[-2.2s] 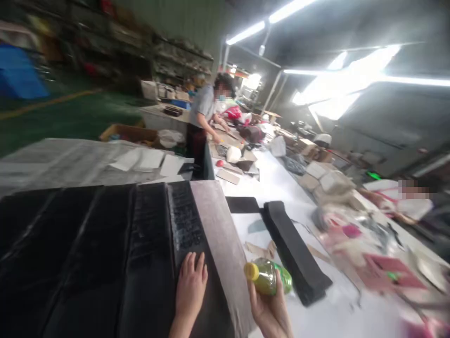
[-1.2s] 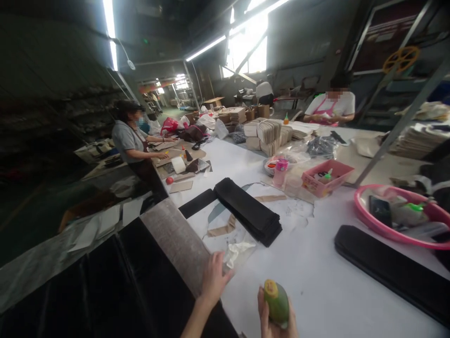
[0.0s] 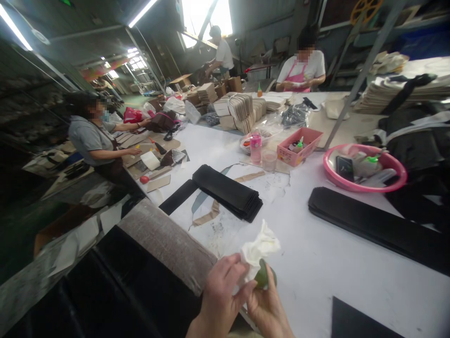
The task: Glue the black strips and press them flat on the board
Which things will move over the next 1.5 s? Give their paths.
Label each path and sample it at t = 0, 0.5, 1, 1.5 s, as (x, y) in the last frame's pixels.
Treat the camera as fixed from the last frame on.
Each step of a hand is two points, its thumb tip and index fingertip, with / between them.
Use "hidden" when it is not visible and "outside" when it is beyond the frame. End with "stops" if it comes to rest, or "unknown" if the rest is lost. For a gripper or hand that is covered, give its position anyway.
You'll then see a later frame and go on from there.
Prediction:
green glue bottle with yellow cap: (264, 275) (264, 284) (266, 288) (264, 294)
crumpled white tissue: (259, 247) (261, 261) (260, 264) (273, 280)
left hand: (247, 278)/(247, 270) (263, 275)/(258, 258) (266, 282)/(255, 263) (276, 319)/(257, 274)
right hand: (262, 265)/(254, 260) (264, 265)/(256, 260) (282, 297)/(283, 297) (260, 283)/(260, 275)

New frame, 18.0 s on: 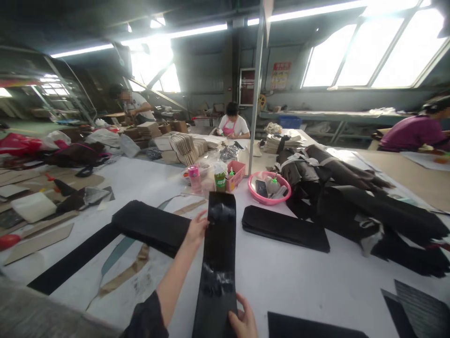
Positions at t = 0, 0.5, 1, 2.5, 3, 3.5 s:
long black strip with glued end: (219, 263) (224, 249) (222, 264) (213, 323) stops
left hand: (212, 223)/(209, 211) (217, 216)/(217, 214) (214, 237)/(211, 233) outside outside outside

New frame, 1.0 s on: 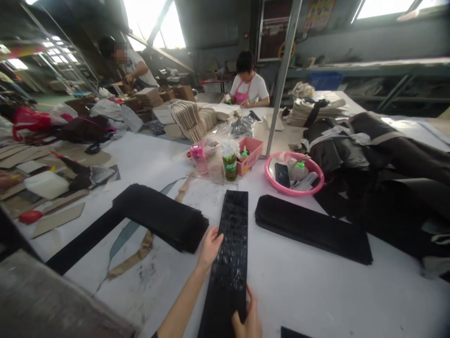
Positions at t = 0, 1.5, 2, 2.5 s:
long black strip with glued end: (229, 268) outside stops
left hand: (221, 235)/(218, 229) outside outside outside

